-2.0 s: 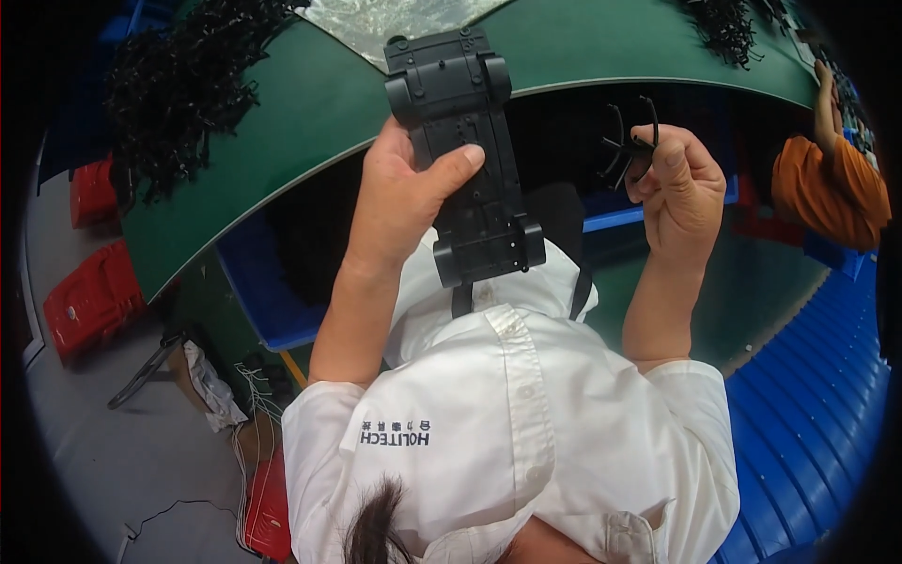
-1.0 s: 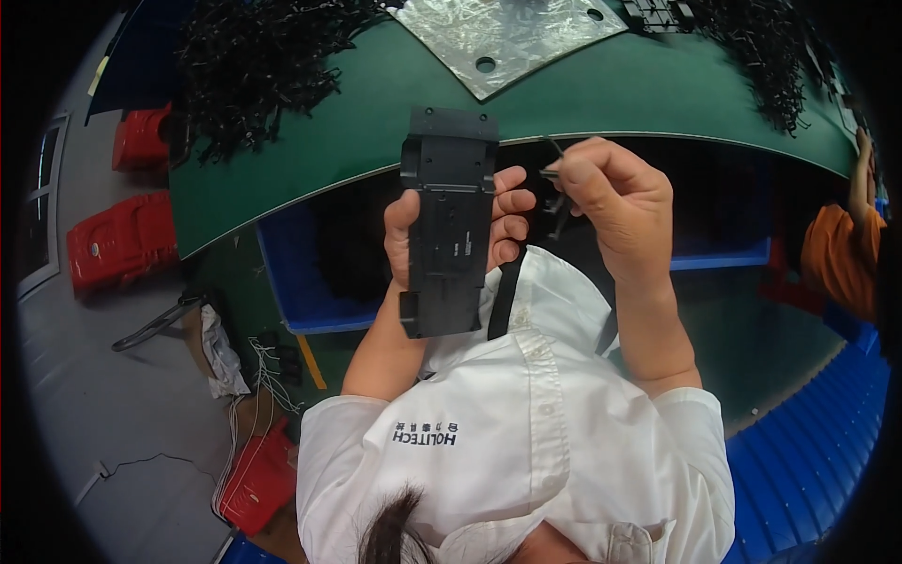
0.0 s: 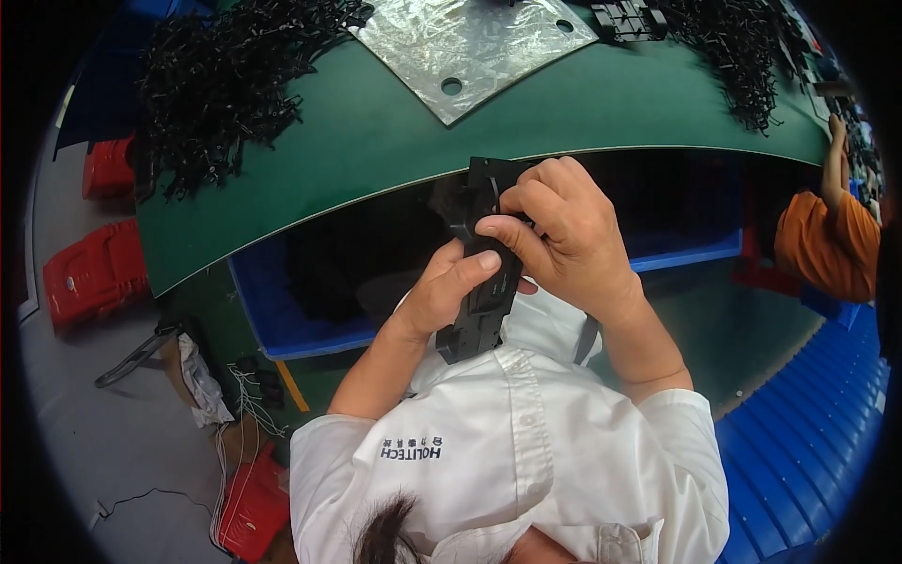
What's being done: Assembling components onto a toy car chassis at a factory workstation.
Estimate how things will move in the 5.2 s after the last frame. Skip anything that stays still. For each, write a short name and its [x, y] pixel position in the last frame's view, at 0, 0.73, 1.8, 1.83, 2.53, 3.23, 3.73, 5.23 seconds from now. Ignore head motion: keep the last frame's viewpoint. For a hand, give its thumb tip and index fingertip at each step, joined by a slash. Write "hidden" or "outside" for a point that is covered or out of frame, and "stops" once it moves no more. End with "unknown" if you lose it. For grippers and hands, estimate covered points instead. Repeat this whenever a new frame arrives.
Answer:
small black pronged plastic part: [502, 210] [496, 223] [496, 240] [496, 240] [504, 240] [505, 243] [503, 247] [493, 240]
left hand: [491, 255]/[523, 235] [497, 260]/[509, 251] [499, 270]/[520, 238] [499, 270]/[519, 238] [499, 269]/[523, 254] [501, 269]/[512, 271] [499, 268]/[517, 258] [489, 261]/[516, 247]
right hand: [494, 225]/[519, 207] [487, 238]/[506, 215] [527, 215]/[529, 194] [526, 214]/[528, 194] [528, 207]/[531, 193] [530, 206]/[536, 195] [526, 213]/[530, 201] [519, 220]/[525, 201]

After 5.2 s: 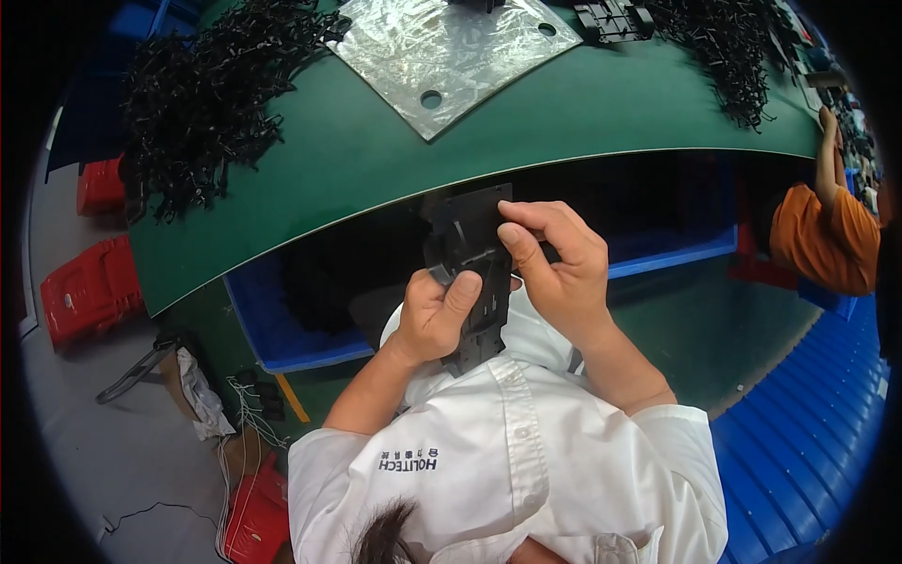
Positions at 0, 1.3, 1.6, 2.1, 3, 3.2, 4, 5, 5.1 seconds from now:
small black pronged plastic part: [479, 255] [490, 224] [490, 227] [486, 232] [491, 249] [495, 251] [481, 247] [472, 252] [471, 252]
left hand: [475, 277]/[503, 260] [475, 231]/[516, 250] [475, 233]/[516, 253] [497, 276]/[512, 260] [493, 292]/[481, 256] [495, 292]/[478, 254] [482, 282]/[470, 248] [496, 274]/[477, 248] [496, 274]/[476, 248]
right hand: [505, 234]/[510, 213] [523, 241]/[501, 213] [523, 246]/[502, 220] [518, 246]/[507, 218] [519, 257]/[518, 217] [522, 255]/[521, 216] [509, 260]/[515, 218] stops

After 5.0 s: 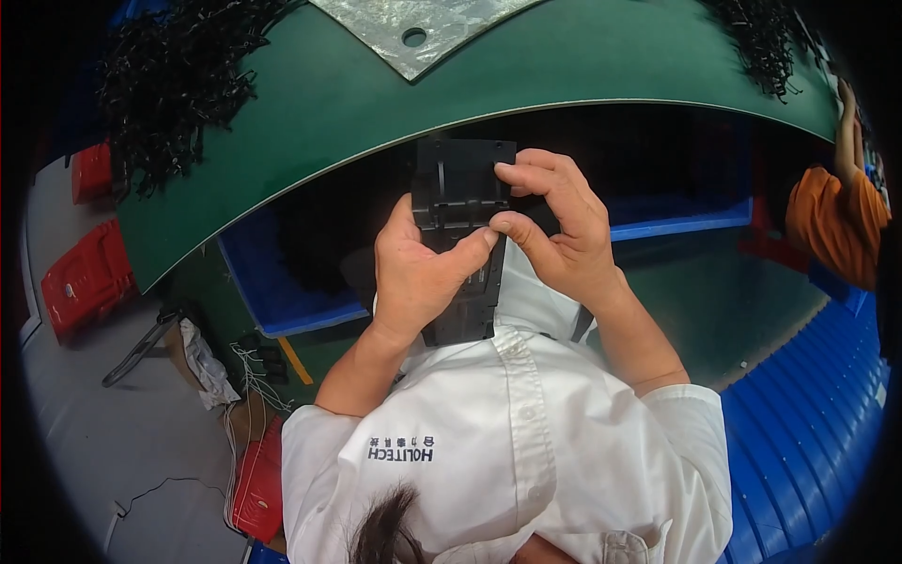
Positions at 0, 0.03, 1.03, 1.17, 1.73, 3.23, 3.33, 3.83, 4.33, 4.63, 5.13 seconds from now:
black toy car chassis: [464, 243] [463, 242] [462, 242] [461, 242] [458, 246] [466, 259] stops
small black pronged plastic part: [464, 204] [463, 204] [482, 194] [483, 191] [480, 197] [487, 211] [489, 212] [493, 216] [493, 211] stops
left hand: [492, 229]/[470, 201] [491, 229]/[469, 201] [488, 241]/[466, 197] [482, 247]/[468, 198] [474, 242]/[462, 205] [478, 239]/[470, 216] [479, 241]/[470, 218] [484, 245]/[469, 217] [488, 243]/[470, 214] [485, 245]/[470, 217] [475, 229]/[474, 218]
right hand: [501, 216]/[508, 171] [501, 217]/[507, 171] [502, 212]/[511, 167] [505, 210]/[511, 165] [501, 218]/[508, 169] [511, 224]/[481, 176] [513, 226]/[481, 179] [515, 229]/[484, 183] [501, 223]/[489, 179] [495, 224]/[488, 181] [492, 225]/[486, 180]

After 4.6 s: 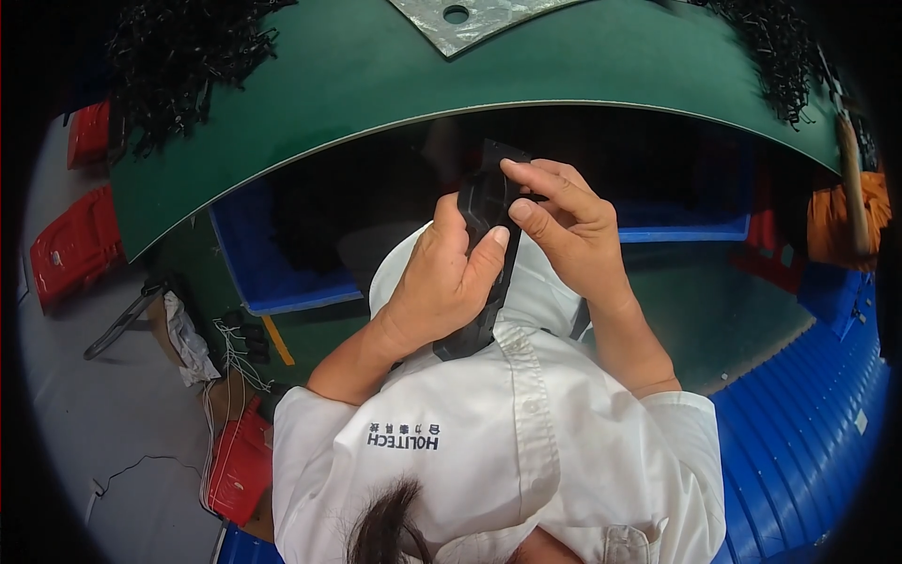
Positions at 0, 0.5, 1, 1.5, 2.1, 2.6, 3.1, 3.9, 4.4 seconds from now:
black toy car chassis: [482, 251] [482, 248] [487, 245] [484, 247] [490, 246] [485, 244] [527, 187] [576, 233] [582, 229]
left hand: [502, 233]/[486, 203] [494, 216]/[491, 205] [495, 228]/[491, 212] [501, 225]/[488, 214] [514, 228]/[497, 211] [513, 224]/[493, 205] [539, 210]/[525, 173] [560, 176]/[538, 135] [563, 166]/[565, 148]
right hand: [513, 213]/[512, 168] [510, 214]/[510, 167] [521, 214]/[541, 169] [525, 208]/[541, 166] [534, 210]/[523, 175] [529, 202]/[516, 171] [531, 209]/[554, 150] [634, 193]/[602, 157] [646, 183]/[604, 155]

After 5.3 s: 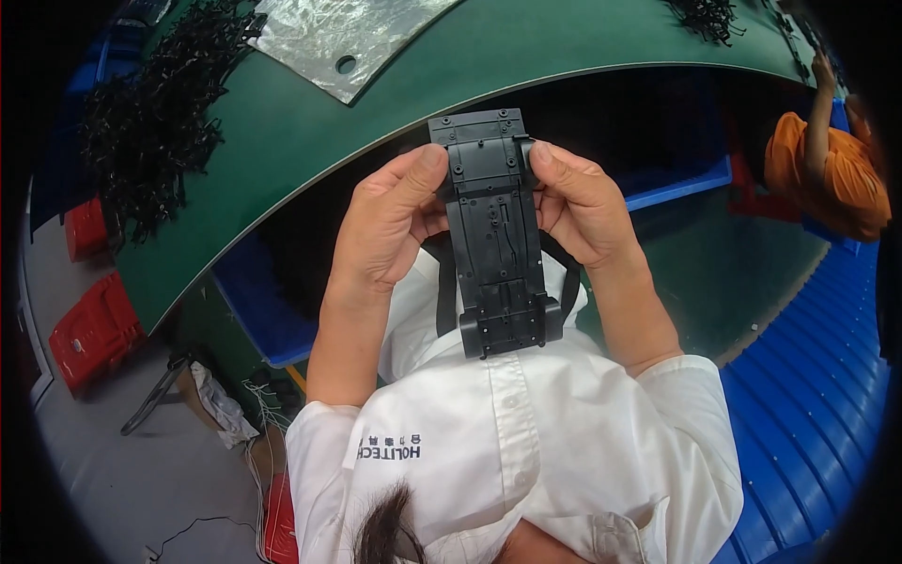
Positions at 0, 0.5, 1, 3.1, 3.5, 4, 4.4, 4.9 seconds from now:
left hand: [432, 149]/[460, 151] [430, 152]/[460, 155] [431, 155]/[460, 156] [442, 176]/[455, 169] stops
right hand: [545, 140]/[499, 149] [544, 141]/[497, 147] [548, 148]/[493, 146] [543, 163]/[491, 157] [534, 163]/[487, 159] [535, 166]/[489, 161] stops

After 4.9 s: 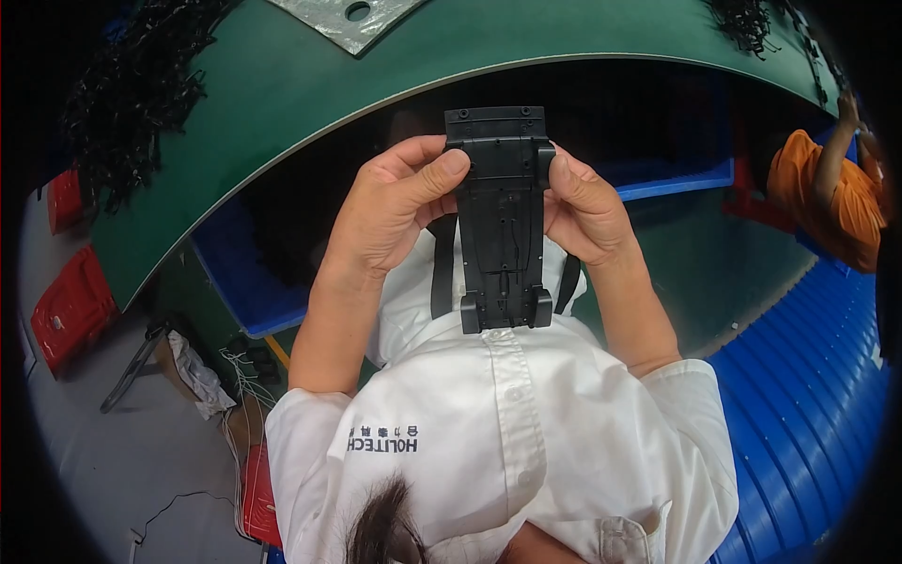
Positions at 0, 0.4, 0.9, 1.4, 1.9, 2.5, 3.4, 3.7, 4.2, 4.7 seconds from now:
black toy car chassis: [502, 217] [502, 223] [502, 226] [501, 226] [498, 229] [498, 229] [502, 234] [499, 232] [504, 222] [509, 197]
left hand: [455, 156]/[466, 146] [456, 151]/[469, 149] [457, 155]/[469, 155] [460, 154]/[469, 154] [461, 152]/[475, 153] [461, 157]/[469, 159] [458, 160]/[479, 162] [458, 158]/[476, 163] [454, 141]/[474, 148] [432, 79]/[472, 87]
right hand: [563, 153]/[507, 135] [556, 154]/[507, 136] [556, 154]/[510, 142] [549, 155]/[509, 149] [551, 160]/[510, 147] [549, 163]/[510, 149] [552, 168]/[510, 149] [551, 168]/[511, 152] [556, 150]/[513, 139] [578, 97]/[520, 93]

